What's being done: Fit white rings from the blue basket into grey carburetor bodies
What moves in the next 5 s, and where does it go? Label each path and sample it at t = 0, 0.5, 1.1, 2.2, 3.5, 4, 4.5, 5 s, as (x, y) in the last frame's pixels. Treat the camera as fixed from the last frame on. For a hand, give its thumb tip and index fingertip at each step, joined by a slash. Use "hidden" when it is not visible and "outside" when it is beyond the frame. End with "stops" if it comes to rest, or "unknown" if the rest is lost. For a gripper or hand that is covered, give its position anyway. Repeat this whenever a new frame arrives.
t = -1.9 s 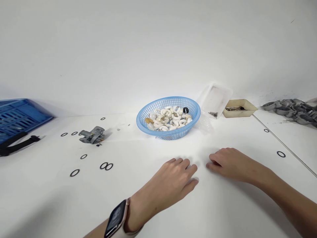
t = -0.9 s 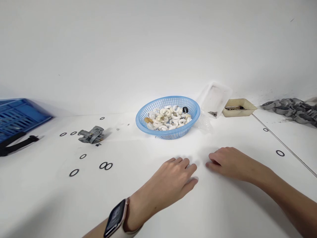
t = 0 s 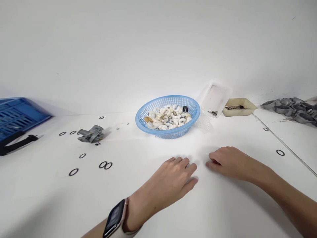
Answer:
grey carburetor body: (91, 134) (91, 134) (91, 134) hidden (132, 123) (193, 171) (198, 162) (200, 160)
left hand: (194, 176)/(189, 177) (193, 176)/(189, 177) (194, 177)/(189, 177) (127, 123)/(115, 136) (148, 130)/(134, 109) (197, 164)/(189, 149) (198, 179)/(193, 160) (194, 177)/(194, 156)
right hand: (211, 161)/(223, 164) (212, 161)/(223, 163) (211, 161)/(223, 163) (211, 162)/(224, 162) (210, 156)/(217, 159) (197, 177)/(187, 158) (200, 173)/(197, 160) (201, 150)/(197, 132)

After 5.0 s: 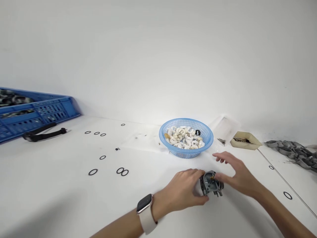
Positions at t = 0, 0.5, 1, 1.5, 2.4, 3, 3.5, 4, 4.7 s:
white plastic ring float: hidden (191, 131) (191, 137) (218, 153) (210, 181) stops
left hand: (206, 200)/(207, 178) (207, 202)/(205, 181) (207, 202)/(204, 183) (206, 199)/(206, 180) (205, 198)/(205, 181) (212, 189)/(210, 179) (213, 191)/(209, 179) stops
right hand: (215, 172)/(212, 156) (187, 136)/(188, 134) (188, 133)/(190, 139) (209, 141)/(210, 150) (208, 172)/(207, 174) (230, 140)/(229, 141) (225, 147)/(225, 145) (225, 145)/(226, 148) (224, 145)/(224, 146)

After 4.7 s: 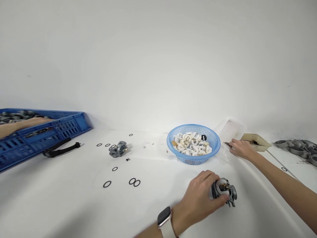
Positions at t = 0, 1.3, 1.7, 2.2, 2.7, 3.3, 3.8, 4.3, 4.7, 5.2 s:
grey carburetor body: (224, 191) (223, 190) (223, 190) (223, 192) (223, 192) (224, 192) (223, 192) (223, 193) (271, 155) (294, 162)
white plastic ring float: (222, 187) (222, 186) (222, 186) (222, 187) (222, 187) (224, 187) (224, 187) (225, 189) (274, 153) (297, 159)
small metal pin: hidden (226, 179) (225, 179) (226, 181) (228, 182) (230, 186) (230, 186) hidden hidden hidden
left hand: (227, 198)/(221, 185) (223, 192)/(222, 183) (223, 190)/(220, 185) (223, 191)/(220, 186) (224, 192)/(221, 186) (226, 191)/(221, 187) (227, 190)/(220, 188) (215, 179)/(209, 175) (216, 183)/(211, 178) (194, 164)/(190, 159)
right hand: (232, 148)/(232, 149) (225, 180)/(233, 186) (223, 176)/(227, 182) (224, 179)/(228, 183) (226, 174)/(227, 183) (233, 193)/(226, 185) (232, 193)/(227, 186) (229, 207)/(220, 186) (266, 157)/(266, 151) (289, 153)/(289, 152)

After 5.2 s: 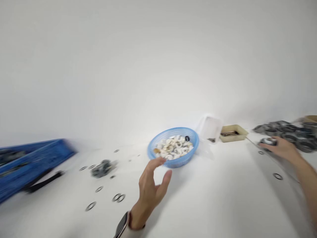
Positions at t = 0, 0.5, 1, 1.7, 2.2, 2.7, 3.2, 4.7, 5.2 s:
grey carburetor body: (102, 169) (102, 170) (100, 168) (202, 188) (202, 181) (204, 186) stops
cream plastic ring float: hidden hidden hidden hidden hidden hidden (170, 146) (199, 180) (201, 182)
left hand: (165, 169)/(162, 165) (101, 163)/(97, 162) (99, 159)/(95, 159) (196, 179)/(193, 171) (199, 202)/(199, 177) (199, 205)/(198, 185) (200, 201)/(199, 186) (204, 187)/(202, 178) (204, 188)/(202, 177)
right hand: (262, 137)/(263, 135) (227, 148)/(225, 141) (225, 149)/(223, 145) (203, 205)/(193, 182) (206, 195)/(197, 176) (204, 188)/(198, 170) (169, 149)/(169, 148) (208, 175)/(203, 177) unknown

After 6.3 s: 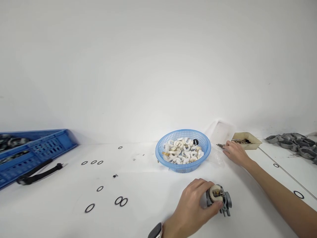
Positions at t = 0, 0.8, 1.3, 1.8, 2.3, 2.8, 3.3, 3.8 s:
small metal pin: hidden (228, 158) (222, 187) (220, 186) (220, 186) (221, 189) (222, 191) (222, 192)
right hand: (225, 149)/(224, 151) (228, 154)/(230, 162) (222, 181)/(228, 190) (219, 180)/(224, 189) (218, 181)/(222, 189) (221, 187)/(219, 190) (225, 199)/(218, 194) (224, 198)/(218, 196)

